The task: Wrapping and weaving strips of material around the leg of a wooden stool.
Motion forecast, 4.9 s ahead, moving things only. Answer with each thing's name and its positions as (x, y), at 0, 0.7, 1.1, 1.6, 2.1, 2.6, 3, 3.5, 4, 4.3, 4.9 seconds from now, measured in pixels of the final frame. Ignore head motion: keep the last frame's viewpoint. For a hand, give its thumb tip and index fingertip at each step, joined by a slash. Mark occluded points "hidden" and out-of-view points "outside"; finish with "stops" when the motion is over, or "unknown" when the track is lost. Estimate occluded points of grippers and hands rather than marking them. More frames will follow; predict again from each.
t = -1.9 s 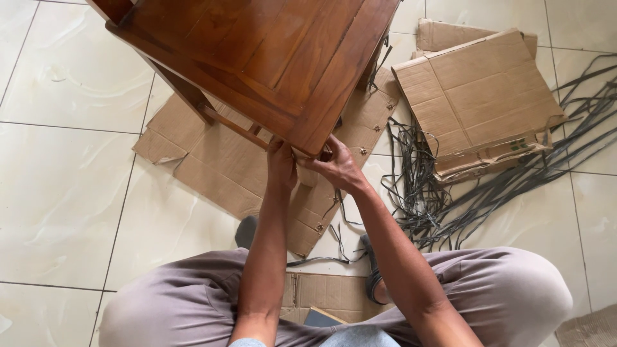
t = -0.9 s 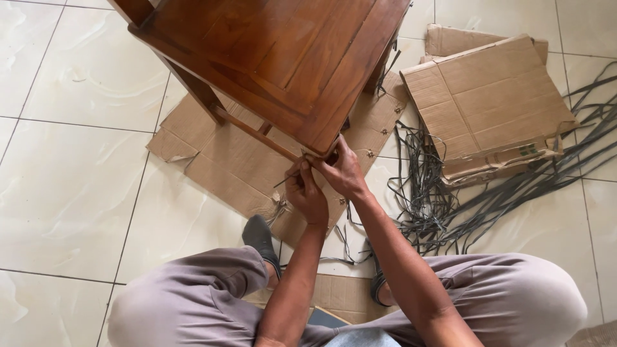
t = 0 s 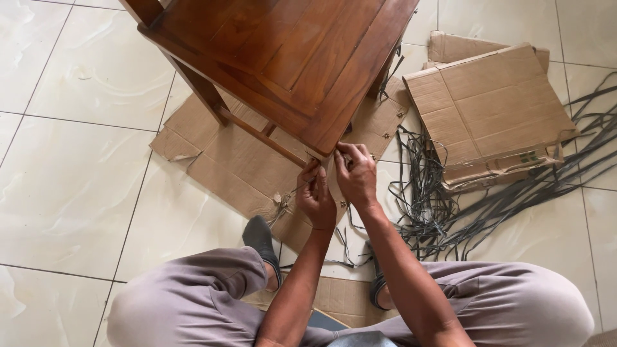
left hand: (323, 171)/(322, 170) (329, 175)/(326, 175) (331, 181)/(330, 181) (332, 189)/(336, 192) (321, 175)/(325, 176) (318, 171)/(318, 170) (317, 177)/(319, 176) (308, 165)/(311, 168) (310, 166)/(315, 166) (306, 167)/(309, 166) (319, 175)/(317, 171)
right hand: (334, 154)/(334, 147) (329, 168)/(332, 168) (323, 170)/(325, 171) (325, 170)/(327, 170) (326, 167)/(327, 168) (330, 170)/(331, 169) (325, 175)/(323, 172) stops

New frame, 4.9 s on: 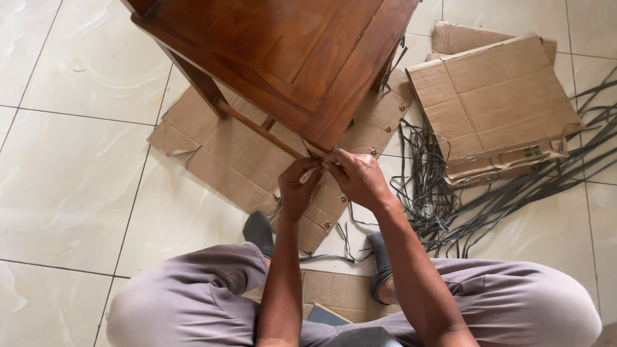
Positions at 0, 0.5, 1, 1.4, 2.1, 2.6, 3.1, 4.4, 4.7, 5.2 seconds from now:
left hand: (322, 170)/(320, 166) (312, 161)/(309, 166) (317, 171)/(313, 177) (304, 160)/(308, 164) (311, 161)/(314, 165) (322, 166)/(319, 171) (312, 164)/(316, 161) (320, 161)/(321, 160) stops
right hand: (328, 167)/(329, 164) (336, 157)/(337, 154) (334, 155)/(337, 152) (338, 155)/(340, 152) (338, 157)/(337, 162) (325, 165)/(324, 164) (322, 166)/(324, 164) (332, 161)/(335, 161) (331, 160)/(329, 161) (325, 169)/(325, 166)

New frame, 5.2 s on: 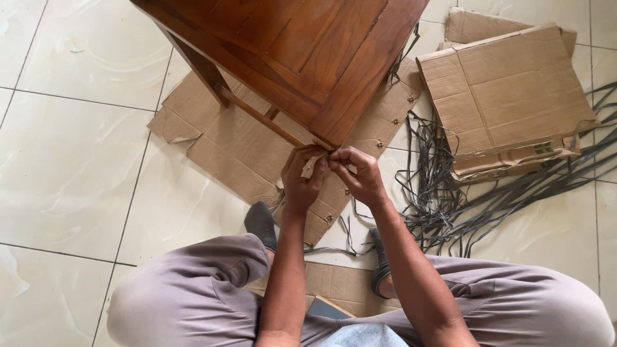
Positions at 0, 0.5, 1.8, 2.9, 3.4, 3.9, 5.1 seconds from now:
left hand: (324, 156)/(324, 154) (326, 159)/(324, 159) (315, 149)/(315, 152) (340, 187)/(333, 189) (349, 212)/(343, 212) stops
right hand: (331, 163)/(331, 160) (332, 165)/(331, 160) (343, 166)/(344, 158) (364, 184)/(365, 181) (403, 196)/(405, 191) (396, 198)/(396, 197) (413, 193)/(416, 185)

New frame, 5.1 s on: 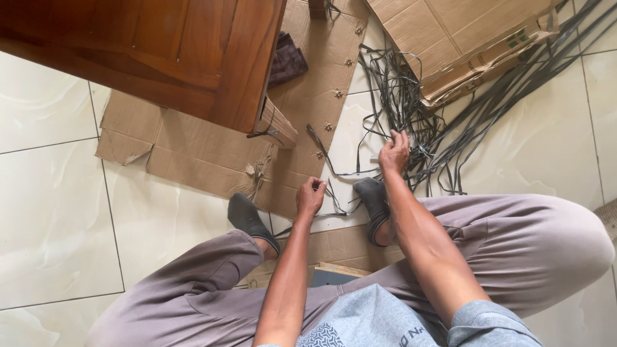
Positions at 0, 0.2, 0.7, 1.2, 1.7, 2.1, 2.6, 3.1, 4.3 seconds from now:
short dark plastic strip: hidden hidden (367, 131) (315, 174) (317, 172) (312, 163) (327, 134) (278, 113) (281, 128)
left hand: (326, 184)/(323, 185) (326, 184)/(323, 185) (327, 179)/(324, 179) (311, 163)/(318, 166) (299, 159)/(305, 156) (314, 167)/(319, 173) (286, 157)/(288, 157) (226, 119)/(234, 108) (255, 150)/(257, 148)
right hand: (391, 142)/(392, 133) (390, 146)/(390, 137) (368, 131)/(368, 124) (318, 180)/(315, 181) (326, 171)/(336, 183) (309, 163)/(311, 159) (324, 129)/(326, 128) (273, 111)/(273, 109) (288, 135)/(288, 133)

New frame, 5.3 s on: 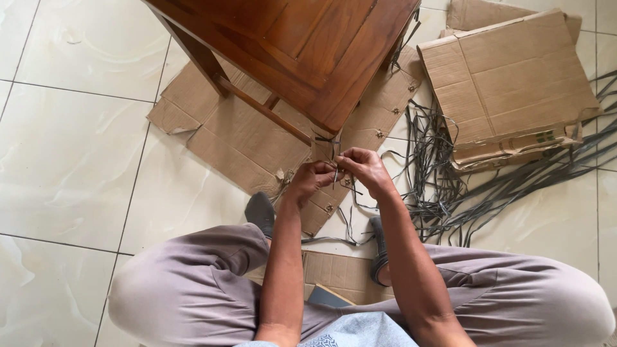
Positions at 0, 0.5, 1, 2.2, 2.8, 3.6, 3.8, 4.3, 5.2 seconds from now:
short dark plastic strip: (336, 172) (348, 173) (347, 172) (332, 160) (330, 160) (323, 155) (323, 152) (325, 153) (328, 143)
left hand: (341, 178)/(337, 176) (343, 182)/(339, 179) (348, 181)/(345, 179) (329, 163)/(326, 164) (332, 168)/(328, 169) (310, 146)/(320, 152) (318, 151)/(319, 154) (325, 163)/(326, 152) (312, 147)/(312, 146)
right hand: (337, 160)/(338, 161) (353, 158)/(354, 157) (342, 161)/(344, 157) (336, 160)/(337, 157) (334, 165)/(332, 159) (328, 159)/(329, 157) (331, 156)/(331, 154) (330, 157)/(329, 155) (348, 145)/(349, 142)

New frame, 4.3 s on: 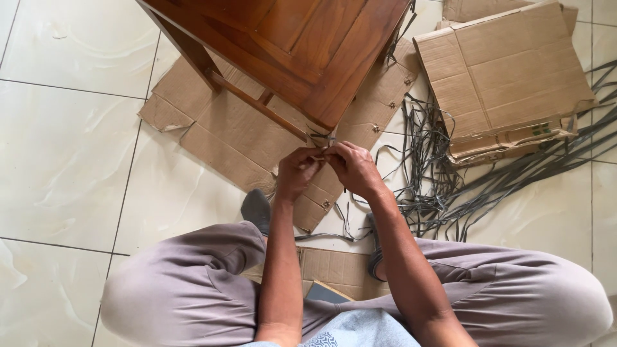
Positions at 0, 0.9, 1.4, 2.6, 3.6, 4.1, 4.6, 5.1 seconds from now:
left hand: (323, 163)/(324, 152) (310, 148)/(310, 147) (321, 158)/(322, 155) (334, 169)/(335, 165) (321, 150)/(323, 157) (326, 152)/(327, 155) stops
right hand: (328, 158)/(327, 155) (346, 145)/(347, 142) (348, 142)/(351, 141) (331, 154)/(334, 152) stops

